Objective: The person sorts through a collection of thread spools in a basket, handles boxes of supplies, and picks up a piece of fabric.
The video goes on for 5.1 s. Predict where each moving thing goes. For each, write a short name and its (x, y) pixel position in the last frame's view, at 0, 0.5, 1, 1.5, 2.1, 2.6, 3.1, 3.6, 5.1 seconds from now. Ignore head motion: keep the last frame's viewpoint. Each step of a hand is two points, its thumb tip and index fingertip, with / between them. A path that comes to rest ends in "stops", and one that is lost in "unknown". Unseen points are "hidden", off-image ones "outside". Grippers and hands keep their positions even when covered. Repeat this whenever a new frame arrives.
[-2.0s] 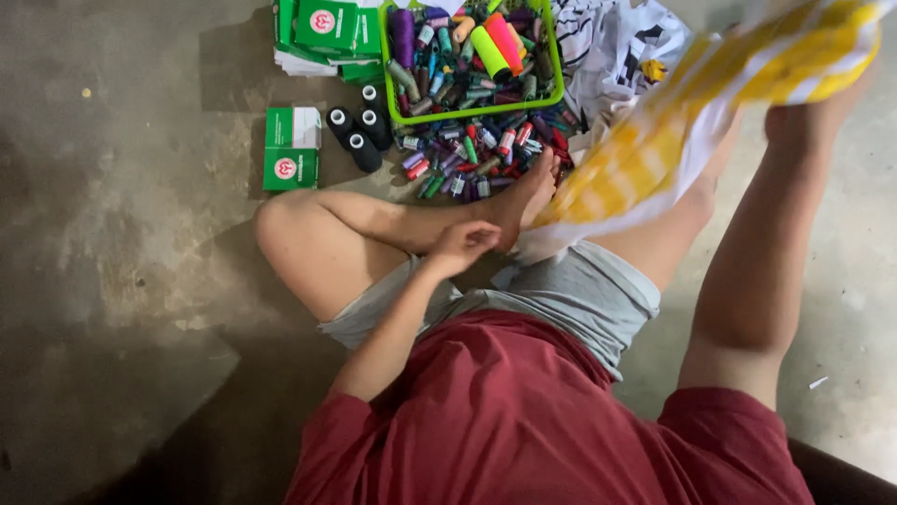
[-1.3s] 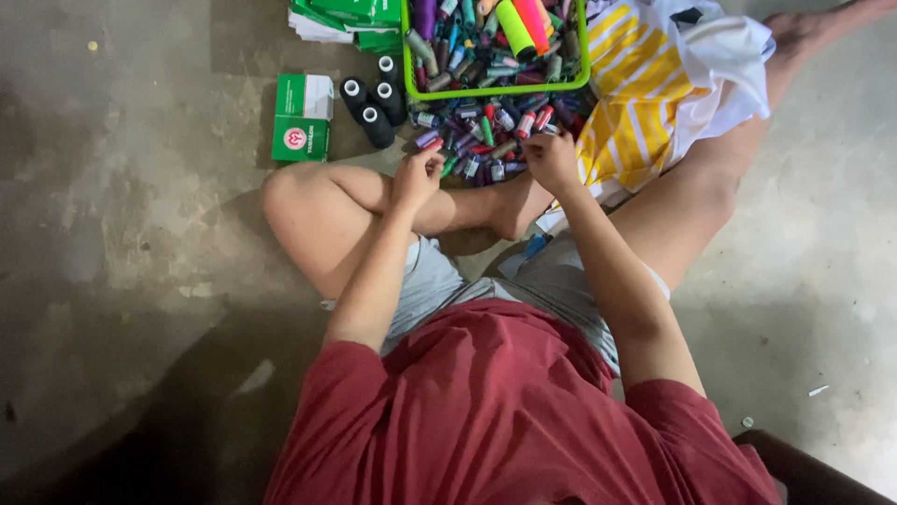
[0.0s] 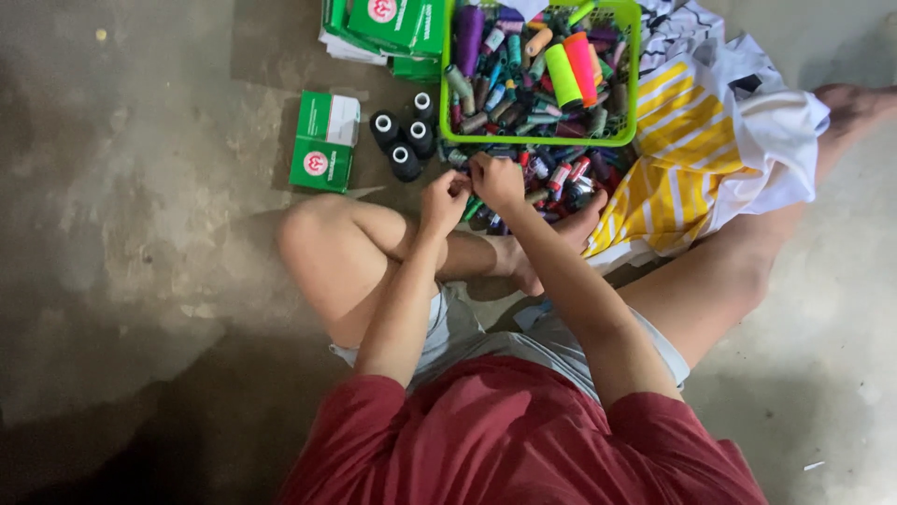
small green thread spool: hidden hidden hidden hidden hidden (497, 165) (535, 189) (564, 170) (530, 186)
left hand: (468, 185)/(470, 178) (456, 185)/(446, 156) (463, 186)/(449, 163) (457, 185)/(439, 171) (456, 186)/(444, 176) (482, 180)/(472, 151) (529, 201)/(531, 185) (526, 203)/(532, 198) (476, 165)/(478, 165)
right hand: (473, 166)/(474, 165) (475, 188)/(476, 172) (475, 171)/(473, 143) (474, 170)/(472, 165) (459, 163)/(460, 161) (515, 160)/(509, 153) (555, 190)/(553, 182) (582, 189)/(584, 179) (583, 101)/(580, 95)

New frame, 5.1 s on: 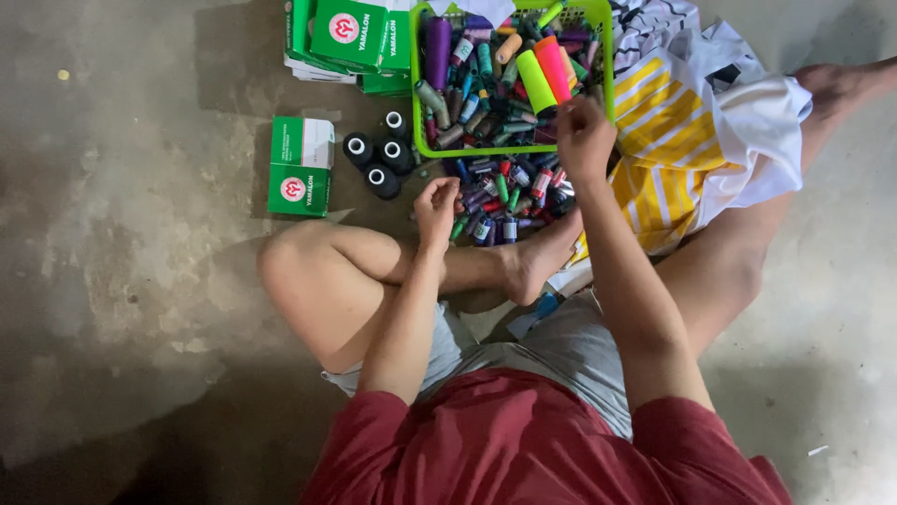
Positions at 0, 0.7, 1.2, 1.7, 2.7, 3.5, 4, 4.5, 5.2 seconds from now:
small neon yellow thread spool: (551, 14) (551, 14) (547, 12) (586, 49) (557, 143) (557, 181) (521, 224) (569, 265) (569, 331)
left hand: (455, 181)/(458, 181) (457, 177)/(460, 182) (458, 171)/(460, 177) (485, 182)/(487, 175) (521, 217)/(524, 211) (526, 220)/(530, 216) (543, 240)/(544, 228) (575, 279)/(574, 260) (575, 336)/(579, 331)
right hand: (556, 113)/(553, 107) (585, 47)/(578, 51) outside (591, 70)/(602, 66) (567, 159)/(567, 158) (566, 196)/(579, 188) (539, 244)/(536, 239) (578, 275)/(594, 254) (630, 310)/(613, 298)

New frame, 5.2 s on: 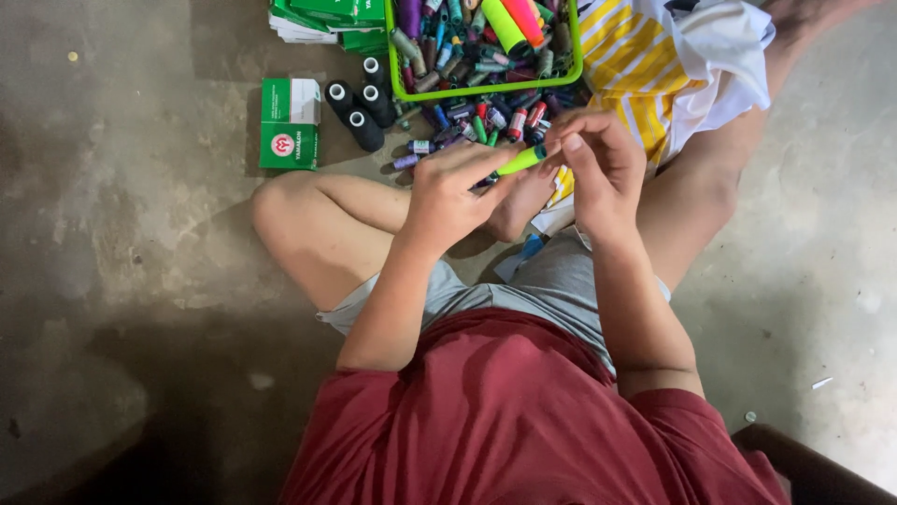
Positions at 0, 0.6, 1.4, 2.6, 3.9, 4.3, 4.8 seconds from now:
small neon yellow thread spool: (519, 161) (510, 165) (507, 172) (513, 184) (507, 171) (486, 155) (472, 148)
left hand: (525, 166)/(525, 153) (513, 173)/(514, 153) (503, 167)/(496, 151) (496, 164)/(493, 143) (490, 167)/(502, 139) (477, 163)/(483, 139) (461, 161)/(464, 137)
right hand: (573, 134)/(560, 133) (589, 114)/(580, 117) (561, 162)/(545, 120) (528, 202)/(539, 166) (523, 184)/(530, 163) (541, 183)/(547, 160) (589, 193)/(579, 169)

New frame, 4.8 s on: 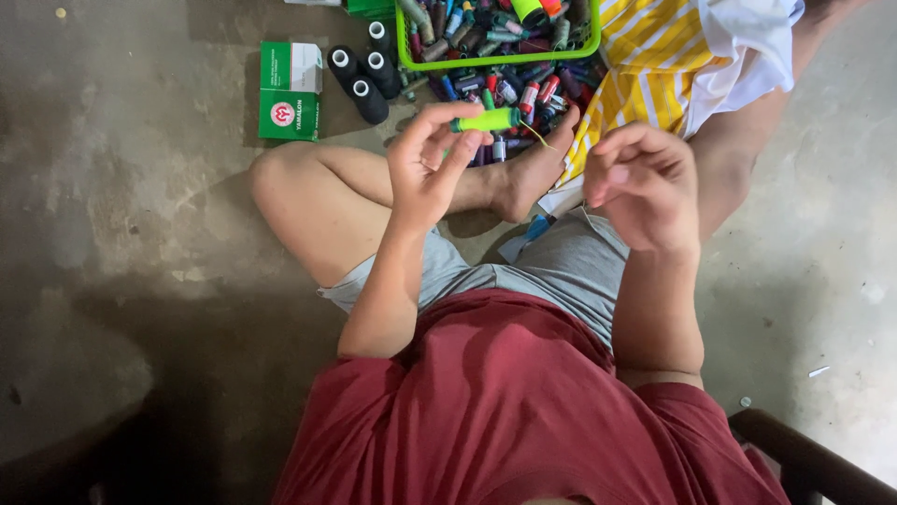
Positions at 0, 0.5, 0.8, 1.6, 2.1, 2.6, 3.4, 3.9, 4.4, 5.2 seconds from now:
small neon yellow thread spool: (488, 121) (497, 125) (505, 126) (469, 113) (499, 123) (495, 101) (500, 156) (506, 178) (513, 198) (511, 190)
red thread snips: hidden hidden hidden hidden hidden hidden (563, 147) (565, 147) (569, 132) (562, 180)
left hand: (475, 134)/(480, 109) (484, 137)/(490, 109) (483, 128)/(497, 115) (464, 125)/(461, 111) (495, 136)/(485, 122) (484, 115)/(494, 95) (491, 164)/(499, 144) (515, 187)/(516, 146) (515, 206)/(532, 184) (525, 202)/(539, 160)
right hand: (607, 173)/(598, 147) (543, 158)/(547, 128) (560, 127)/(551, 133) (635, 87)/(632, 82) (576, 108)/(574, 91) (578, 101)/(581, 105) (518, 157)/(525, 143) (527, 171)/(525, 152) (535, 154)/(542, 135) (564, 191)/(548, 165)

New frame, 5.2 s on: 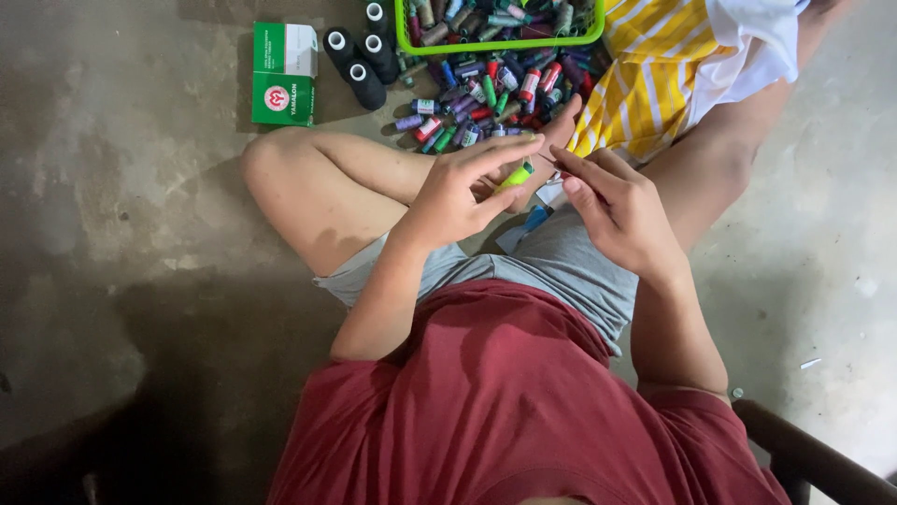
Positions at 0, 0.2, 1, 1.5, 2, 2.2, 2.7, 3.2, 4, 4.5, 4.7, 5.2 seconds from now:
small neon yellow thread spool: (514, 178) (515, 181) (513, 180) (510, 177) (512, 177) (509, 173) (510, 157) (519, 168) (517, 173) (515, 172) (515, 174) (529, 165)
red thread snips: (566, 168) (571, 180) (574, 176) (573, 172) (571, 173) (575, 172) (583, 175) (569, 183) (568, 177) (566, 181) (566, 182) (574, 149)
left hand: (529, 190)/(545, 147) (527, 195)/(545, 152) (526, 191)/(545, 139) (522, 190)/(544, 137) (526, 188)/(545, 129) (524, 183)/(536, 117) (520, 167)/(508, 93) (527, 182)/(519, 96) (525, 186)/(522, 98) (522, 184)/(518, 98) (522, 187)/(521, 99) (523, 159)/(524, 99)
right hand: (569, 180)/(553, 153) (555, 182)/(548, 157) (557, 181)/(556, 159) (558, 179)/(562, 163) (552, 176)/(555, 164) (557, 176)/(561, 163) (569, 186)/(578, 161) (546, 189)/(557, 149) (552, 187)/(557, 148) (546, 189)/(555, 152) (555, 189)/(558, 158) (544, 151)/(568, 176)

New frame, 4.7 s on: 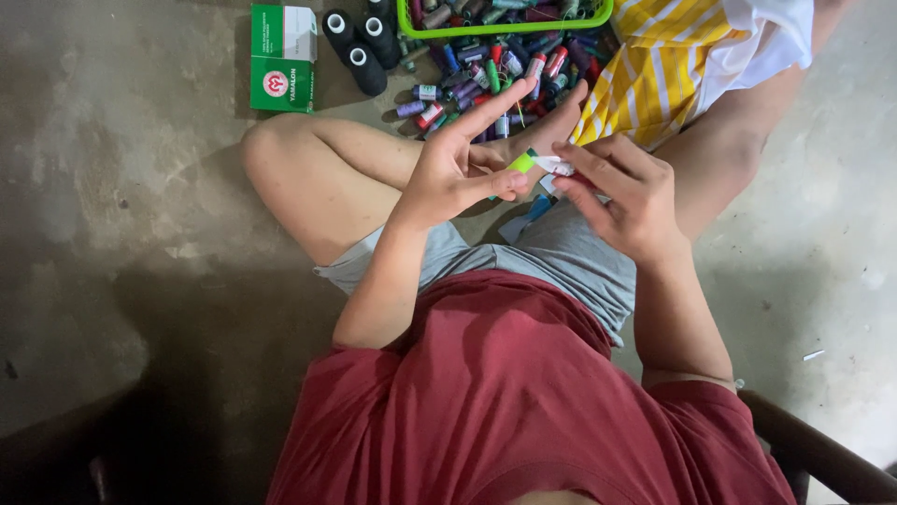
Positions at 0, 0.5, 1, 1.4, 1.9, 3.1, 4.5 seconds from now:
small neon yellow thread spool: (520, 164) (534, 154) (553, 145) (541, 136) (529, 131) (541, 143) (550, 146)
red thread snips: (572, 173) (581, 139) (597, 134) (580, 144) (580, 159) (577, 159) (587, 164)
left hand: (527, 178)/(526, 86) (528, 148)/(529, 87) (502, 136)/(502, 89) (529, 140)/(536, 124) (534, 144)/(534, 119) (543, 156)/(543, 125) (547, 158)/(549, 128)
right hand: (560, 180)/(564, 148) (550, 140)/(574, 166) (572, 128)/(576, 152) (563, 147)/(566, 130) (562, 164)/(582, 127) (559, 160)/(589, 124) (567, 158)/(598, 128)

